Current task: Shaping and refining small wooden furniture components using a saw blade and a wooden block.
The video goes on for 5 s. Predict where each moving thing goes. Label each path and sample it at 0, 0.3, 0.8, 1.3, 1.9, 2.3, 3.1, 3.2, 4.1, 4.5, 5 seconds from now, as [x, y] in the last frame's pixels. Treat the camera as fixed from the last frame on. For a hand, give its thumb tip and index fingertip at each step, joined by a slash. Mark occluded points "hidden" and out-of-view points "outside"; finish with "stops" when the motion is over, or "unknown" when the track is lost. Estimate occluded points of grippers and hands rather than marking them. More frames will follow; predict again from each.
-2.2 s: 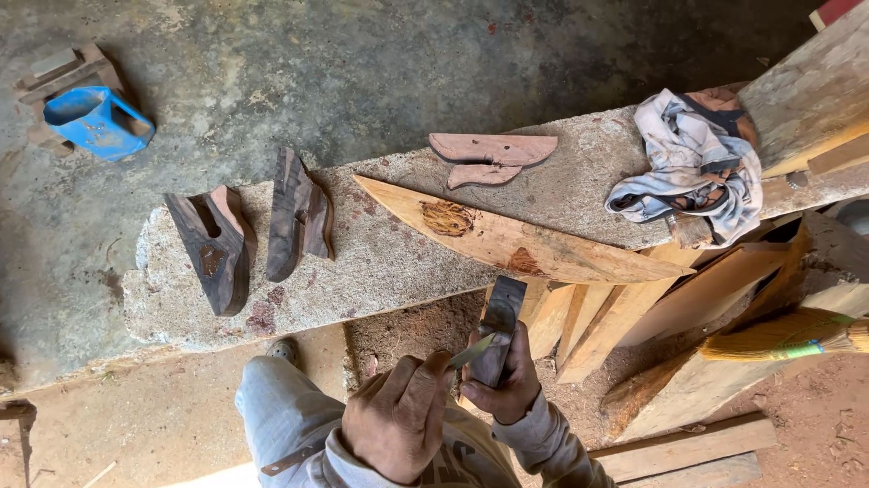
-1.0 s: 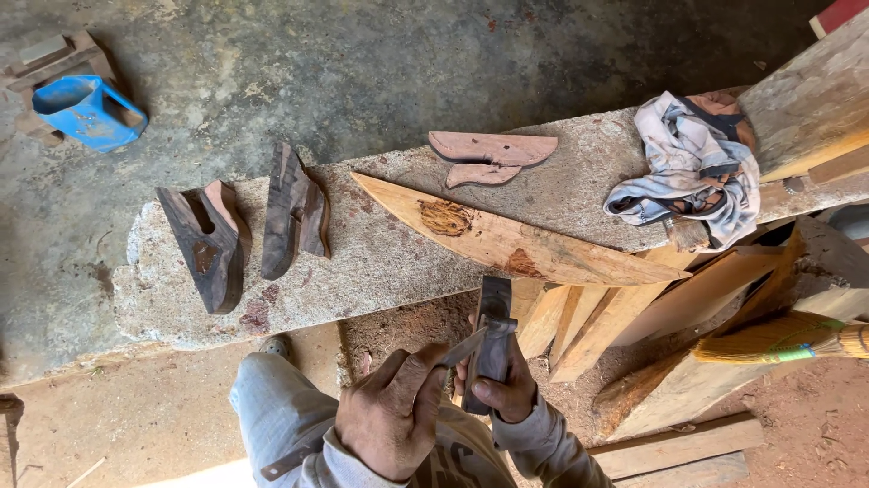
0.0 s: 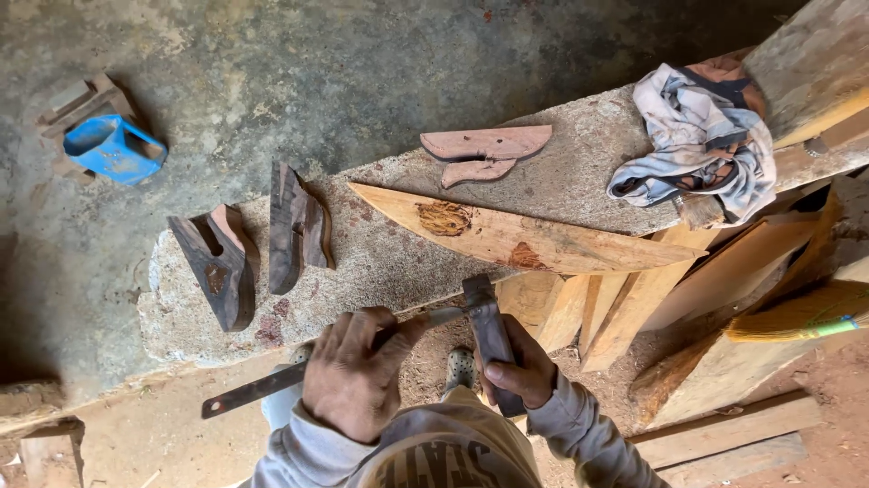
long metal saw blade with pointed tip: [326, 366] [334, 360] [329, 340] [330, 317] [330, 291] [332, 292] [355, 357] [388, 377] [348, 402] [349, 390] [361, 379]
left hand: [383, 342]/[423, 314] [409, 355]/[442, 314] [436, 332]/[442, 315] [440, 324]/[449, 305] [442, 318]/[448, 304] [438, 317]/[449, 300] [432, 320]/[451, 305] [442, 344]/[452, 336] [435, 363]/[440, 333] [431, 343]/[428, 326] [416, 338]/[416, 315]
right hand: [492, 373]/[481, 337] [495, 372]/[482, 336] [499, 373]/[485, 342] [504, 376]/[485, 338] [502, 379]/[484, 339] [502, 380]/[487, 338] [503, 376]/[488, 344] [500, 379]/[483, 343] [489, 387]/[481, 343] stops

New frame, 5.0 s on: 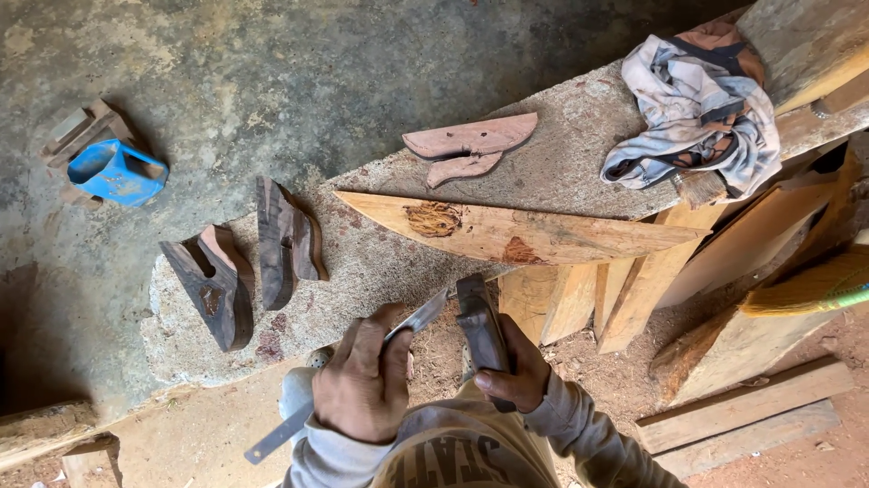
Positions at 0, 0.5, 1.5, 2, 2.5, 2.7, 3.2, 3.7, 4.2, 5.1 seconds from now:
long metal saw blade with pointed tip: [346, 377] [343, 411] [331, 394] [349, 416] [331, 411] [331, 416] [322, 410] [370, 401] [377, 374] [339, 356]
dark notched wooden piece: [485, 340] [483, 329] [484, 330] [502, 340] [499, 338] [500, 339] [509, 343] [506, 319] [500, 320] [478, 316]
left hand: [399, 333]/[398, 310] [419, 373]/[418, 343] [414, 343]/[418, 336] [402, 396]/[405, 376] [404, 373]/[406, 348] [412, 393]/[418, 360] [399, 351]/[404, 337] [427, 375]/[437, 339] [434, 340]/[441, 310] [339, 379]/[332, 355]
right hand: [481, 380]/[472, 326] [479, 379]/[471, 324] [479, 381]/[475, 316] [495, 366]/[513, 304] [492, 364]/[512, 302] [494, 359]/[512, 302] [489, 355]/[510, 315] [480, 371]/[497, 307] [476, 370]/[491, 299] [516, 328]/[476, 276]

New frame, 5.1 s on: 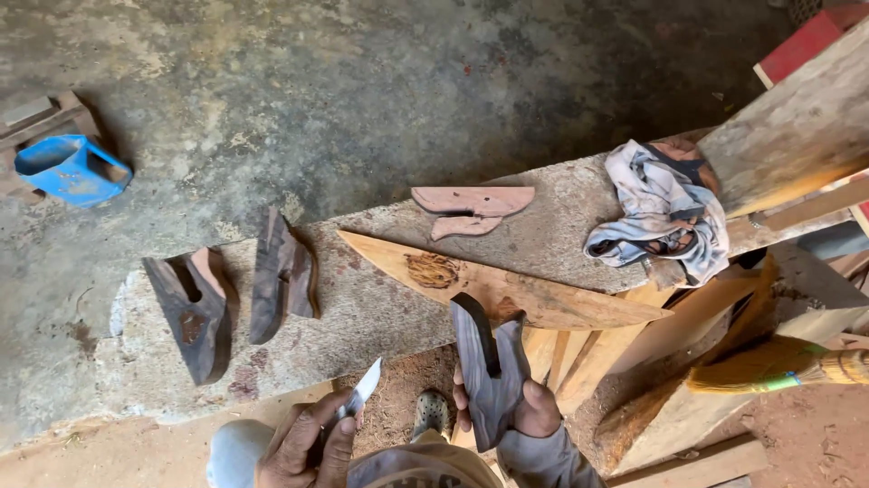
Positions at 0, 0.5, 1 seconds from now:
long metal saw blade with pointed tip: [353, 400] [298, 410] [350, 417]
dark notched wooden piece: [489, 371] [438, 330] [399, 337]
left hand: [351, 425]/[346, 399] [297, 435]/[301, 412] [389, 433]/[391, 377]
right hand: [527, 386]/[489, 332] [475, 340]/[427, 313] [419, 349]/[388, 314]

